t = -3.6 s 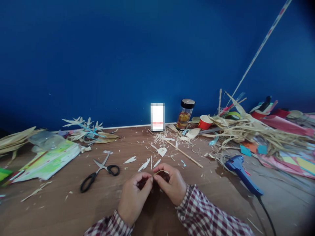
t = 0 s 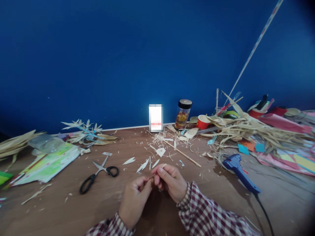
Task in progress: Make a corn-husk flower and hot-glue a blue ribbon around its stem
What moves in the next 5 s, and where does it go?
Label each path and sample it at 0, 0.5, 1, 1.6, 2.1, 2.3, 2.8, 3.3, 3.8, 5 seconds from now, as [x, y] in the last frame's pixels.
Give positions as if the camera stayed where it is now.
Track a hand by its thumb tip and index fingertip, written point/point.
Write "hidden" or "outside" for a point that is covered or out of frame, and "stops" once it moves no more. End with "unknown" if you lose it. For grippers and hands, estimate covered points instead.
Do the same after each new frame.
left hand: [154, 180]/[159, 179] [149, 178]/[153, 173] [150, 179]/[153, 174] [147, 174]/[150, 173] [148, 174]/[150, 173] [149, 176]/[152, 172] [147, 175]/[151, 175] [149, 178]/[153, 181] [147, 177]/[152, 171] [153, 176]/[153, 178]
right hand: [159, 168]/[152, 173] [154, 179]/[153, 170] [156, 175]/[154, 179] [158, 171]/[158, 179] [154, 173]/[153, 177] [153, 174]/[153, 181] [155, 174]/[151, 172] [153, 178]/[149, 176] [158, 173]/[156, 176] [155, 174]/[152, 174]

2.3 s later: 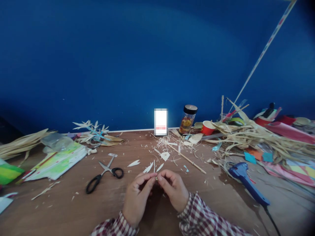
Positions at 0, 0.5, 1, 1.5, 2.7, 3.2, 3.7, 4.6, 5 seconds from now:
left hand: [154, 179]/[157, 175] [153, 178]/[157, 178] [155, 181]/[158, 185] [153, 180]/[157, 174] [158, 180]/[158, 182] [158, 180]/[159, 184] stops
right hand: [159, 177]/[158, 184] [160, 177]/[156, 175] [158, 181]/[155, 179] [163, 177]/[161, 180] [160, 178]/[157, 178] [160, 179]/[157, 173] [160, 179]/[157, 177] [160, 179]/[158, 180] [162, 176]/[161, 180]

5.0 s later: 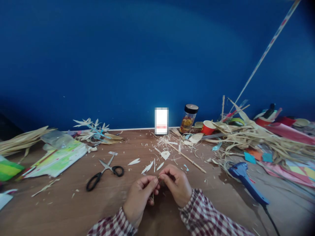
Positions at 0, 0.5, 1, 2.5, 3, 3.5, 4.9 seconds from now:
thin corn-husk strip: [158, 181] [162, 174] [161, 173] [155, 192] [156, 184] [158, 178] [161, 172]
left hand: [159, 179]/[160, 183] [158, 178]/[158, 182] [142, 169]/[143, 163] [155, 178]/[154, 171] [152, 175]/[153, 173] [153, 175]/[153, 174] [156, 177]/[155, 177]
right hand: [163, 174]/[161, 178] [169, 166]/[168, 171] [170, 164]/[169, 170] [153, 197]/[158, 185] [157, 186]/[157, 186] [163, 173]/[163, 177] [168, 166]/[164, 164]

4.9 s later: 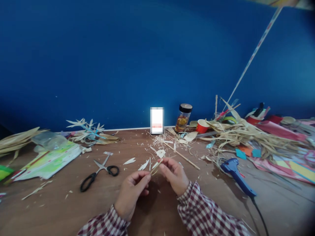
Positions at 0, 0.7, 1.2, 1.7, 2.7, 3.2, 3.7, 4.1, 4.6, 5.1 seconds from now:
black-handled scissors: [100, 170] [100, 170] [123, 161] [146, 152] [158, 170] [165, 169] [169, 161] [169, 163] [170, 160] [165, 166]
thin corn-husk strip: [156, 170] [158, 176] [138, 172] [111, 148] [135, 157] [146, 164] [159, 173] [158, 175] stops
left hand: [150, 175]/[150, 175] [145, 188]/[151, 184] [130, 178]/[136, 172] [103, 160]/[104, 157] [135, 165]/[133, 163] [144, 170]/[143, 172] [155, 181]/[155, 183] [155, 180]/[156, 184] [154, 179]/[154, 181] [154, 183]/[157, 184]
right hand: [162, 164]/[159, 162] [142, 177]/[138, 176] unknown

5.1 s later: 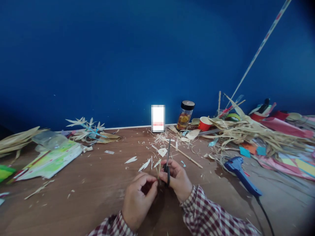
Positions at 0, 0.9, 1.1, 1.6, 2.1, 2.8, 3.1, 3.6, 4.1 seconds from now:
thin corn-husk strip: [159, 175] [159, 175] [159, 173] [158, 174] [157, 177] [158, 180] [157, 181] [158, 182] [155, 178]
left hand: [156, 182]/[159, 184] [158, 180]/[157, 185] [158, 179]/[157, 183] [157, 180]/[157, 182] [155, 178]/[156, 174] [157, 182]/[158, 186] [157, 180]/[158, 184] [158, 181]/[158, 186] [153, 178]/[154, 181]
right hand: [159, 177]/[162, 164] [160, 179]/[160, 161] [161, 174]/[161, 159] [161, 175]/[162, 160] [159, 181]/[161, 164] [159, 180]/[161, 164] [159, 182]/[162, 164] [160, 180]/[163, 163] [157, 184]/[161, 166]

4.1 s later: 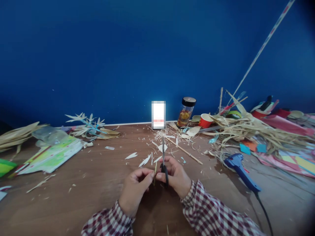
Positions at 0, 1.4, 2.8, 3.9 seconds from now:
left hand: [153, 173]/[154, 176] [158, 176]/[158, 180] stops

